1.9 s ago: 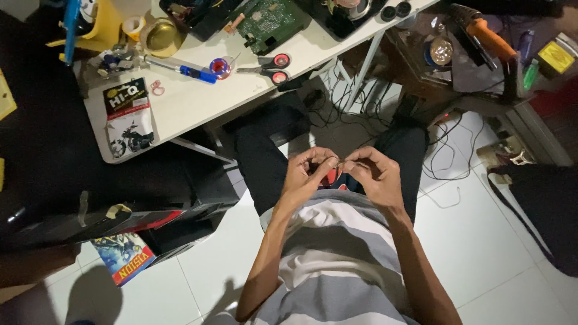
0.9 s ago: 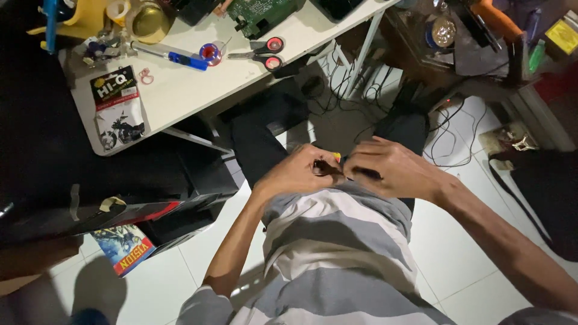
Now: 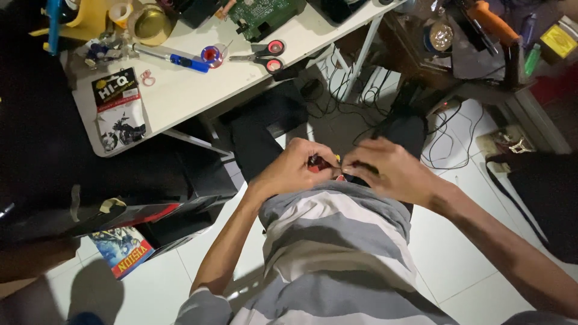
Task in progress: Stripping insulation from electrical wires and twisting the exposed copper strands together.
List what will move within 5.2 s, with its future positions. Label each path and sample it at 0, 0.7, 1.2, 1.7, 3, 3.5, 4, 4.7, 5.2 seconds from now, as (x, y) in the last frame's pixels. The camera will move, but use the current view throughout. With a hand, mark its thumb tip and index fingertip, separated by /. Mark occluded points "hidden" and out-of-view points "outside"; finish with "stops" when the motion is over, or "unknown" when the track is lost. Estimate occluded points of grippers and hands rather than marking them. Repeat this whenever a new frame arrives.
left hand: (333, 174)/(337, 171) (334, 174)/(338, 171) (336, 177)/(337, 172) (335, 174)/(338, 172) (334, 165)/(339, 167) (340, 166)/(342, 166) (339, 159)/(340, 154) (345, 157)/(346, 155) (349, 160)/(350, 159)
right hand: (348, 172)/(347, 170) (353, 162)/(354, 158) (348, 171)/(349, 170) (347, 171)/(346, 169) (348, 166)/(346, 156) (364, 156)/(355, 169) (356, 164)/(358, 153) (372, 151)/(371, 146) (370, 156)/(368, 164)

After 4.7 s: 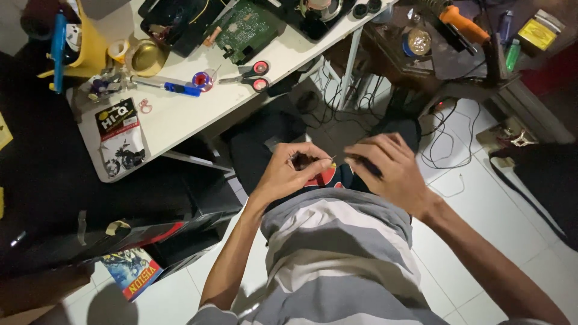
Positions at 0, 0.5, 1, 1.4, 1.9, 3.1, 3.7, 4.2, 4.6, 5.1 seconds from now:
short black electrical wire: (322, 173) (324, 175) (325, 175) (325, 173) (315, 164) (332, 181) (332, 178) (329, 178) (328, 179) (321, 167)
left hand: (327, 164)/(328, 162) (330, 167)/(331, 165) (332, 167)/(334, 165) (329, 165)/(330, 161) (326, 170)/(333, 166) (324, 157)/(328, 152) (329, 152)/(330, 149) (322, 151)/(323, 151) (322, 154)/(323, 153) (319, 157)/(322, 153)
right hand: (349, 156)/(347, 151) (350, 161)/(350, 169) (344, 163)/(350, 164) (340, 167)/(343, 166) (322, 164)/(324, 153) (339, 149)/(338, 146) (338, 150)/(336, 147) (334, 152)/(331, 140) (332, 154)/(329, 150) (322, 151)/(321, 149)

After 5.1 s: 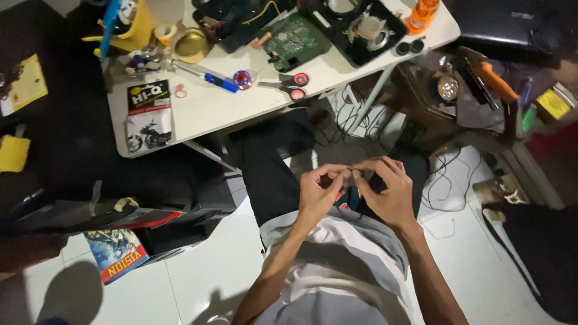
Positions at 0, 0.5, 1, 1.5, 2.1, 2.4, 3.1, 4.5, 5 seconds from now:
short black electrical wire: (349, 185) (341, 182) (332, 186) (329, 185) (305, 178) (303, 185) (313, 186) (302, 180) (305, 182)
left hand: (346, 175)/(350, 172) (341, 166)/(343, 165) (331, 165)/(332, 163) (327, 160)/(326, 159) (301, 152)/(301, 149) (289, 150)/(288, 146) (283, 151)/(283, 151) stops
right hand: (355, 170)/(355, 168) (351, 167)/(350, 166) (344, 163)/(340, 154) (336, 167)/(334, 156) (336, 183)/(328, 184) (328, 196)/(333, 192) (331, 186)/(337, 174) (327, 195)/(316, 198) (323, 200)/(315, 205)

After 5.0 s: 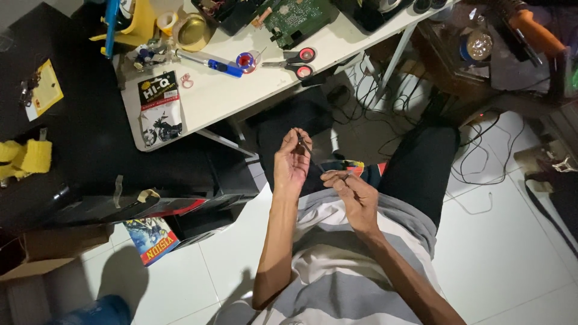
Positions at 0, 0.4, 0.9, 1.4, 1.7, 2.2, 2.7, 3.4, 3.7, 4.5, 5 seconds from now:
short black electrical wire: (315, 162) (315, 163) (333, 159) (339, 161) (335, 158) (331, 161) (295, 138) (292, 141) (311, 151) (345, 177) (342, 175)
red and black scissors: (291, 63) (291, 63) (291, 63) (291, 63) (291, 63) (291, 63) (286, 61) (299, 57) (342, 111) (371, 147) (368, 150)
left hand: (293, 133)/(293, 131) (291, 133)/(292, 130) (320, 140)/(324, 133) (341, 157)/(344, 151) (338, 158)/(344, 154) (336, 145)/(342, 149) (291, 131)/(298, 125) (292, 125)/(293, 123) (312, 132)/(313, 135) (351, 149)/(351, 147) (343, 142)/(343, 144)
right hand: (333, 180)/(325, 186) (337, 183)/(328, 189) (347, 176)/(341, 171) (351, 139)/(352, 123) (345, 138)/(341, 129) (340, 140)/(341, 137) (301, 71)/(295, 59) (316, 61)/(304, 46) (342, 123)/(343, 100) (353, 147)/(370, 135) (352, 153)/(361, 141)

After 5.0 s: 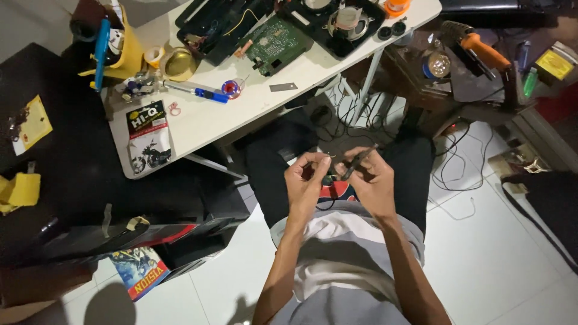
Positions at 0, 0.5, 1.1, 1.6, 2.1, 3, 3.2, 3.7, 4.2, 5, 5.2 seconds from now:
short black electrical wire: (331, 190) (321, 192) (321, 192) (322, 192) (322, 192) (320, 193) (320, 194) (319, 191) (318, 183) stops
red and black scissors: (353, 164) (332, 175) (337, 175) (338, 176) (338, 175) (333, 173) (332, 171) (332, 170) (329, 175) stops
right hand: (338, 168)/(346, 157) (336, 192)/(332, 173) (339, 191)/(337, 183) (340, 192)/(337, 178) (338, 192)/(339, 179) (335, 191)/(338, 174) (338, 190)/(337, 170) (337, 186)/(332, 165) (323, 195)/(322, 180) (327, 196)/(325, 187) (328, 198)/(327, 186)

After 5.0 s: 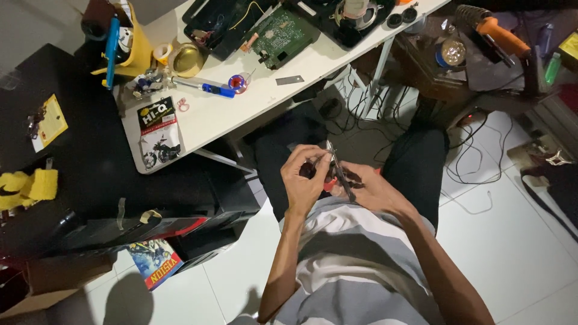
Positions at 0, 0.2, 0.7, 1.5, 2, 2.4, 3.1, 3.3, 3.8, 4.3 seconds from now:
short black electrical wire: (326, 176) (326, 177) (327, 180) (327, 194) (327, 201) (322, 204) (315, 209) (315, 208) (325, 195) (329, 182)
red and black scissors: (339, 170) (340, 170) (339, 172) (341, 169) (343, 167) (346, 163) (349, 163) (349, 163) (350, 164) (344, 164)
right hand: (334, 190)/(333, 180) (335, 192)/(334, 180) (343, 187)/(354, 184) (346, 187)/(351, 172) (352, 182)/(353, 168) (349, 183)/(353, 163) (362, 169)/(355, 157) (363, 169)/(357, 157) (359, 183)/(350, 157) (353, 186)/(349, 163)

